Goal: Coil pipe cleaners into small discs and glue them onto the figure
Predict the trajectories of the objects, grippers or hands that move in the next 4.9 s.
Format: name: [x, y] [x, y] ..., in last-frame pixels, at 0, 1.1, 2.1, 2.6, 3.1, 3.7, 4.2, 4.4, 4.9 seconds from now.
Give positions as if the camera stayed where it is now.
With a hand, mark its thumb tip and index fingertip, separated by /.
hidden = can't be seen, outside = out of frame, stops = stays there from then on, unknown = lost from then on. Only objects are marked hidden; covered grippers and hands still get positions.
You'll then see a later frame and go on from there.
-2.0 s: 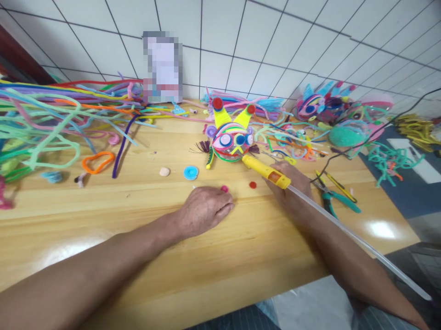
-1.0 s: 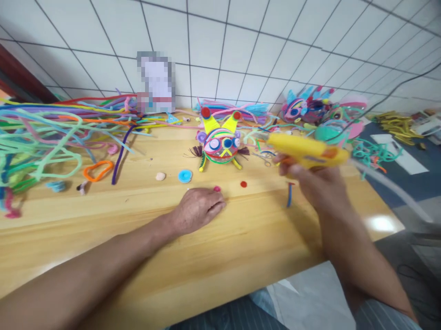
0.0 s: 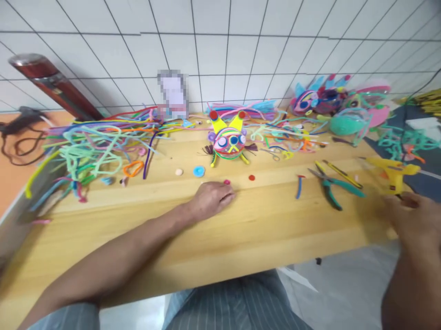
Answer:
small pink coiled disc: [227, 182] [229, 182] [238, 157] [236, 151] [235, 151] [236, 151] [236, 150] [236, 151] [237, 154]
left hand: [234, 194]/[230, 198] [221, 208]/[217, 212] [221, 207]/[218, 212] [213, 185]/[214, 187] [235, 156]/[211, 133] [238, 153]/[213, 130] stops
right hand: [380, 184]/[406, 201] [229, 184]/[229, 185] [241, 156]/[242, 160] [241, 151]/[242, 155] [239, 150]/[240, 155] [240, 150]/[242, 155] [240, 151]/[241, 153] stops

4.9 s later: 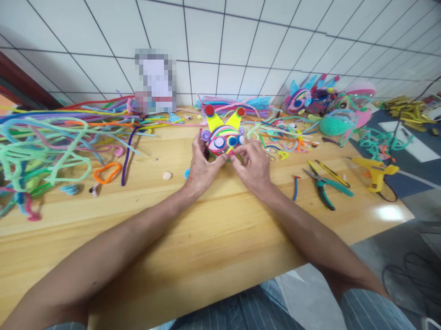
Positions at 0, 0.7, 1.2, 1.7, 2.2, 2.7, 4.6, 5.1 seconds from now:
yellow hot glue gun: [376, 171] [376, 171] [376, 171] [376, 171] [376, 171] [376, 171] [380, 164] [336, 133]
colorful pipe cleaner figure with yellow horns: [225, 141] [225, 140] [225, 142] [225, 142] [225, 142] [225, 142] [228, 141] [230, 148]
left hand: [231, 154]/[206, 131] [226, 152]/[204, 131] [195, 127]/[200, 135] [230, 214]/[230, 220] [185, 192]/[187, 197] [192, 186]/[192, 187] [233, 153]/[224, 136] [234, 161]/[219, 139]
right hand: [234, 154]/[234, 155] [246, 149]/[246, 152] [306, 147]/[306, 162] [272, 179]/[270, 183] [255, 178]/[253, 180] [283, 174]/[279, 174] [361, 165]/[376, 175] [319, 148]/[316, 146]

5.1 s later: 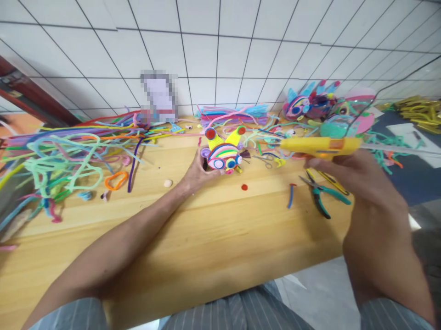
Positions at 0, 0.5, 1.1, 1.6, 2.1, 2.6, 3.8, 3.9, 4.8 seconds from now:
yellow hot glue gun: [322, 147] [267, 145] [262, 149] [261, 150] [261, 150] [261, 150] [262, 149] [261, 149] [309, 123]
right hand: [305, 161]/[304, 158] [265, 157]/[269, 161] [263, 159]/[275, 164] [262, 159]/[276, 164] [262, 160]/[273, 166] [262, 159]/[272, 166] [262, 159]/[271, 165] [261, 159]/[271, 165] [291, 142]/[286, 135]

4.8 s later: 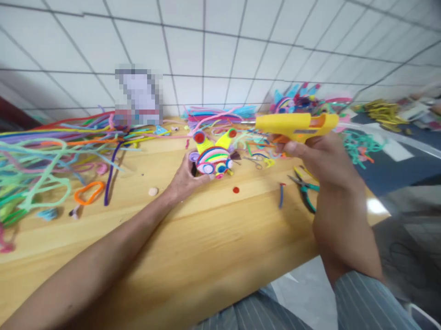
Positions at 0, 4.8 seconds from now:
yellow hot glue gun: [296, 126] [351, 175]
small red coiled disc: [236, 190] [215, 153]
right hand: [279, 145]/[274, 138] [228, 149]/[230, 153]

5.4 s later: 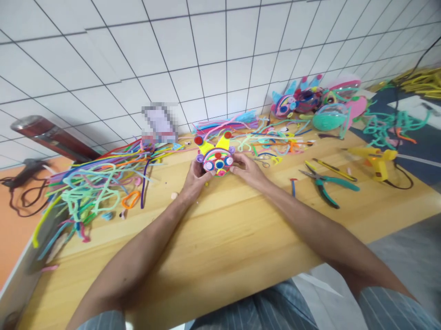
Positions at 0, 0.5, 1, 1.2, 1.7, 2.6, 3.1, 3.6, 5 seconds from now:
left hand: [216, 171]/[208, 158] [216, 171]/[204, 156] [210, 167]/[200, 153] [199, 159]/[190, 150] [220, 157]/[203, 140] [218, 153]/[208, 147] [218, 153]/[208, 147] [208, 146]/[206, 146] unknown
right hand: [229, 168]/[228, 158] [229, 169]/[228, 154] [228, 169]/[229, 151] [227, 169]/[230, 152] [226, 170]/[226, 158] [226, 170]/[226, 159] [226, 170]/[226, 159] [226, 170]/[226, 158] [246, 155]/[246, 157]

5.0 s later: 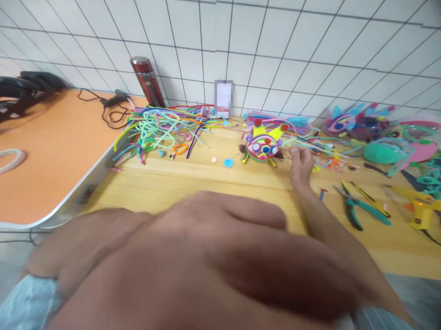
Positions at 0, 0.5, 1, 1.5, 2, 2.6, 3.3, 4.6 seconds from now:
right hand: [295, 147]/[293, 150] [351, 141]/[350, 140] [263, 215]/[253, 218] [321, 124]/[327, 137] unknown

